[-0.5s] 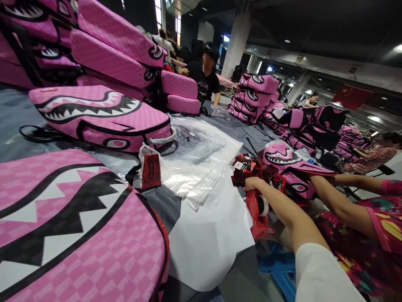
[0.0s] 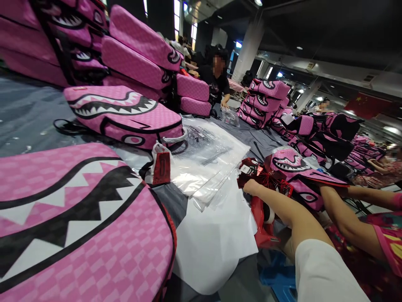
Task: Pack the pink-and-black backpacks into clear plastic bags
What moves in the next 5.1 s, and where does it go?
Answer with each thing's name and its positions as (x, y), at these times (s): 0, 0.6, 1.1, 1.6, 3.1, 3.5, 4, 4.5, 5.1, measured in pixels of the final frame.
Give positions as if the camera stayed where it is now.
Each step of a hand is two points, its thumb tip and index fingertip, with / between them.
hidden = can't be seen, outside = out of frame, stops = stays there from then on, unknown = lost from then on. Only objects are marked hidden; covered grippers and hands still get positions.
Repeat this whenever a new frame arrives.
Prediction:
pink shark-mouth backpack: (82, 226) (93, 258) (99, 259) (129, 231) (115, 211) (114, 218) (118, 234) (118, 227) (69, 230)
right hand: (249, 194)/(248, 192) (236, 186)/(235, 185) outside outside (155, 269)/(131, 278) (176, 263)/(173, 265) (174, 199)/(175, 198) outside (168, 268)/(167, 249)

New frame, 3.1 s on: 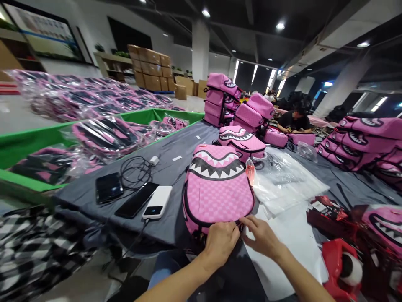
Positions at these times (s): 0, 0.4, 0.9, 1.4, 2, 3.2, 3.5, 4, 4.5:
pink shark-mouth backpack: (218, 191) (218, 195) (215, 207) (218, 202) (206, 192) (212, 192) (211, 194) (209, 193) (203, 189)
left hand: (234, 227)/(234, 236) (227, 234)/(229, 235) (200, 221)/(203, 215) (198, 207)/(195, 211) (231, 258)/(230, 255) (228, 256)/(230, 255) (201, 250)/(199, 246) (190, 242)/(191, 245) (231, 251)/(230, 253)
right hand: (246, 225)/(238, 218) (254, 232)/(251, 233) (257, 194)/(256, 195) (228, 248)/(229, 239) (242, 240)/(245, 226) unknown

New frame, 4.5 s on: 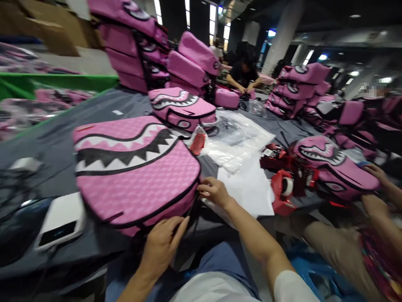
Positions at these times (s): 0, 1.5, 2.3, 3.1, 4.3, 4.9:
white tissue paper sheet: (245, 191) (240, 193) (240, 242) (150, 285) (167, 222) (166, 221)
left hand: (188, 222)/(190, 223) (232, 202)/(234, 190) unknown
right hand: (197, 195)/(194, 194) (252, 198)/(254, 201) (254, 228)/(247, 219) (187, 237)/(190, 232) (201, 188)/(207, 191) (201, 194)/(191, 193)

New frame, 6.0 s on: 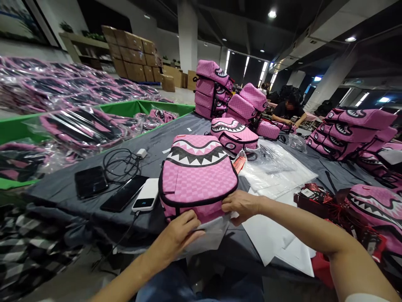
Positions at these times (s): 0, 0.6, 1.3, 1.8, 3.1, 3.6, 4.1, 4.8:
white tissue paper sheet: (210, 234) (209, 215) (208, 228) (210, 228) (210, 232) (222, 221) (224, 222) (215, 235)
left hand: (201, 229)/(199, 231) (193, 214)/(192, 222) (199, 238)/(199, 236) (197, 230)/(200, 230) (202, 247)/(206, 246) (218, 231)/(212, 243) (215, 235)/(210, 239) (212, 240)/(218, 222)
right hand: (231, 221)/(228, 215) (224, 210)/(223, 212) (222, 216)/(221, 220) (221, 215)/(223, 218) (226, 219)/(230, 216) (232, 206)/(231, 215) (232, 213)/(231, 217) (217, 228)/(216, 225)

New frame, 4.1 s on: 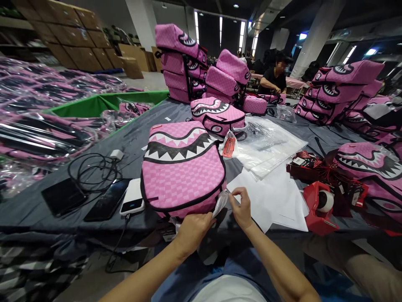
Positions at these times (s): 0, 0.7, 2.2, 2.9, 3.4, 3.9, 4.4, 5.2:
pink shark-mouth backpack: (183, 169) (187, 170) (201, 170) (193, 164) (192, 164) (191, 164) (189, 165) (186, 174)
white tissue paper sheet: (220, 203) (212, 217) (226, 195) (225, 196) (225, 195) (224, 196) (218, 206) (197, 217)
small piece of clear tape: hidden hidden (330, 241) (222, 207) (220, 203) hidden hidden hidden
left hand: (213, 215)/(209, 220) (209, 222)/(212, 205) (216, 210)/(219, 205) (225, 210)/(222, 209) (222, 207)/(221, 206) (219, 208)/(220, 203) (203, 218)/(213, 208) (171, 229)/(170, 219)
right hand: (225, 194)/(226, 197) (213, 210)/(212, 207) (334, 229)/(332, 238) (223, 208)/(225, 213) (213, 206)/(216, 205) (219, 206)/(216, 211) (223, 190)/(225, 188) (215, 201)/(220, 200)

